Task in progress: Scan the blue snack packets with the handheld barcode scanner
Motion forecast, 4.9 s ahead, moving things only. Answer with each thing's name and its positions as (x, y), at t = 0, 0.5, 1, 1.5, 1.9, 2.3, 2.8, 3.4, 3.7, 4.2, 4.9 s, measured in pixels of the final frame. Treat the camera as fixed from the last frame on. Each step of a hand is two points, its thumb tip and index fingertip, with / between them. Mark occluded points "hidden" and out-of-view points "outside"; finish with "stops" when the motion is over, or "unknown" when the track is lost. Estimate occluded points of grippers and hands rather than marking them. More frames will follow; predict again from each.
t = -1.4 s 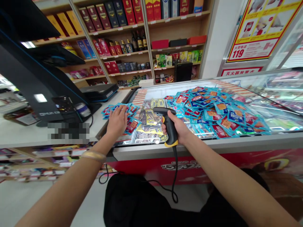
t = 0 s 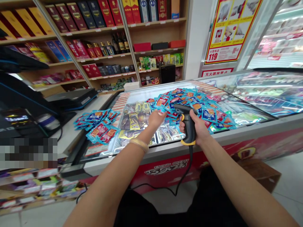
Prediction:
black and yellow barcode scanner: (188, 122) (188, 122) (191, 121) (190, 121) (176, 127) (174, 128) (155, 127) (138, 128) (149, 125) (187, 122) (186, 123)
blue snack packet: hidden hidden (175, 109) (156, 109) (148, 115) (151, 115) (111, 114) hidden hidden hidden hidden
left hand: (166, 112)/(164, 117) (174, 110)/(167, 99) (178, 111)/(180, 102) (158, 112)/(159, 105) (149, 115)/(148, 115) (152, 116)/(151, 115) (112, 113)/(115, 108) (101, 124)/(91, 118) (103, 119)/(94, 111) (160, 115)/(154, 103) (148, 110)/(152, 114)
right hand: (189, 109)/(180, 117) (191, 108)/(183, 117) (195, 107)/(186, 117) (195, 109)/(184, 118) (177, 114)/(171, 123) (174, 113)/(169, 123) (155, 112)/(150, 123) (133, 115)/(131, 125) (147, 111)/(143, 122) (190, 108)/(182, 117) (188, 111)/(180, 119)

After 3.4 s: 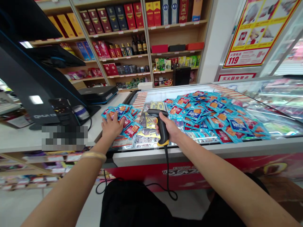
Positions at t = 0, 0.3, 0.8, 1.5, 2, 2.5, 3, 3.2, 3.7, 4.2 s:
black and yellow barcode scanner: (161, 125) (174, 124) (215, 125) (215, 126) (208, 133) (207, 133) (183, 129) (168, 126) (172, 126) (218, 126)
blue snack packet: hidden hidden (174, 109) (173, 111) (172, 114) (172, 114) (127, 103) hidden hidden hidden
left hand: (124, 118)/(116, 112) (128, 113)/(121, 105) (180, 115)/(174, 103) (171, 109)/(174, 113) (167, 112)/(173, 111) (166, 111)/(172, 110) (128, 106)/(126, 101) (119, 114)/(110, 111) (122, 111)/(113, 106) (198, 114)/(191, 104)
right hand: (158, 112)/(155, 121) (173, 110)/(168, 120) (221, 111)/(209, 120) (220, 113)/(207, 121) (207, 119)/(199, 128) (206, 119)/(199, 129) (181, 113)/(175, 124) (165, 112)/(161, 123) (170, 111)/(165, 122) (223, 111)/(211, 121)

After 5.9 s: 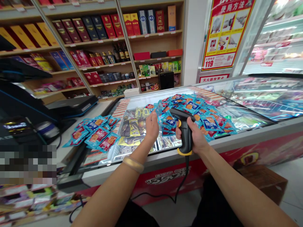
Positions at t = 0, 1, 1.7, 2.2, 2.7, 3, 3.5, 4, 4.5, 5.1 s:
black and yellow barcode scanner: (185, 130) (121, 137) (152, 130) (191, 125) (191, 125) (187, 127) (173, 134) stops
blue snack packet: hidden hidden hidden hidden (173, 117) (158, 113) (146, 121) (148, 124) stops
left hand: (154, 112)/(160, 113) (108, 136)/(94, 127) (134, 121)/(124, 111) (183, 121)/(176, 109) (172, 122)/(175, 115) (156, 112)/(159, 117) (144, 121)/(144, 126) (150, 124)/(146, 124) stops
right hand: (188, 117)/(179, 123) (119, 124)/(115, 135) (151, 115)/(147, 127) (194, 112)/(187, 121) (194, 113)/(186, 121) (190, 115)/(182, 123) (171, 120)/(166, 130) (171, 121)/(166, 131) (171, 123)/(166, 132) (170, 123)/(166, 133)

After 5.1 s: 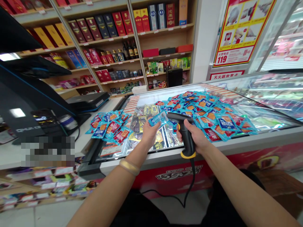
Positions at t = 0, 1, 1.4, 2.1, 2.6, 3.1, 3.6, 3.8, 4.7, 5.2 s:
black and yellow barcode scanner: (186, 133) (131, 129) (133, 128) (202, 120) (204, 122) (201, 125) (201, 126) (201, 125) (145, 124) (133, 127)
blue snack packet: hidden hidden hidden (179, 112) (180, 110) (173, 108) (176, 111) (176, 111) (105, 118) hidden
left hand: (162, 122)/(156, 119) (124, 131)/(113, 120) (123, 126)/(112, 116) (188, 123)/(185, 107) (178, 111)/(177, 119) (174, 112)/(172, 112) (175, 115)/(172, 111) (175, 115)/(172, 111) (111, 119)/(110, 112) (124, 128)/(112, 118)
right hand: (184, 119)/(179, 130) (131, 116)/(126, 126) (133, 115)/(128, 125) (205, 106)/(193, 115) (210, 110)/(197, 118) (206, 111)/(195, 120) (205, 113)/(195, 120) (205, 112)/(195, 120) (145, 110)/(140, 121) (134, 115)/(129, 124)

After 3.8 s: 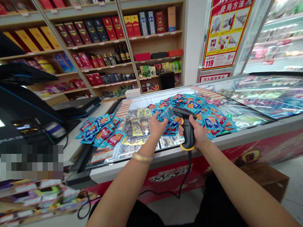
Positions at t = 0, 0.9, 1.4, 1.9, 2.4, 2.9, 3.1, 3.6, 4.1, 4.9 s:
black and yellow barcode scanner: (187, 127) (136, 129) (125, 132) (166, 121) (173, 123) (173, 124) (173, 124) (170, 128) stops
blue snack packet: (166, 113) (95, 125) hidden hidden hidden hidden hidden hidden hidden hidden
blue snack packet: hidden hidden hidden hidden (164, 123) (159, 123) (152, 117) (143, 117) (145, 117) (146, 117)
left hand: (166, 118)/(163, 114) (102, 125)/(101, 117) (115, 133)/(103, 124) (157, 125)/(151, 112) (164, 128)/(165, 120) (158, 124)/(161, 121) (150, 118)/(152, 120) (139, 116)/(142, 120) (142, 116)/(145, 120) (145, 116)/(147, 118)
right hand: (190, 115)/(183, 122) (135, 115)/(131, 125) (125, 119)/(121, 129) (167, 108)/(161, 118) (175, 110)/(168, 119) (174, 111)/(169, 120) (173, 111)/(169, 120) (167, 116)/(165, 126) stops

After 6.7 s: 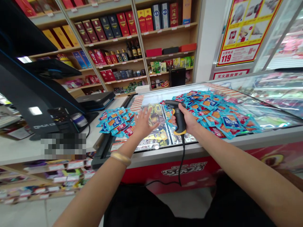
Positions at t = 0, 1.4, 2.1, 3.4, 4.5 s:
black and yellow barcode scanner: (179, 116) (183, 125) (155, 122) (200, 118) (200, 119)
blue snack packet: hidden (157, 112) (123, 114) hidden hidden
blue snack packet: hidden hidden hidden (186, 123) (173, 113)
left hand: (159, 123)/(151, 109) (151, 111)/(156, 113) (131, 115)/(132, 111) (190, 129)/(192, 116) (169, 112)/(172, 118)
right hand: (178, 103)/(174, 113) (178, 114)/(177, 123) (153, 111)/(151, 121) (203, 104)/(193, 115) (200, 105)/(194, 116)

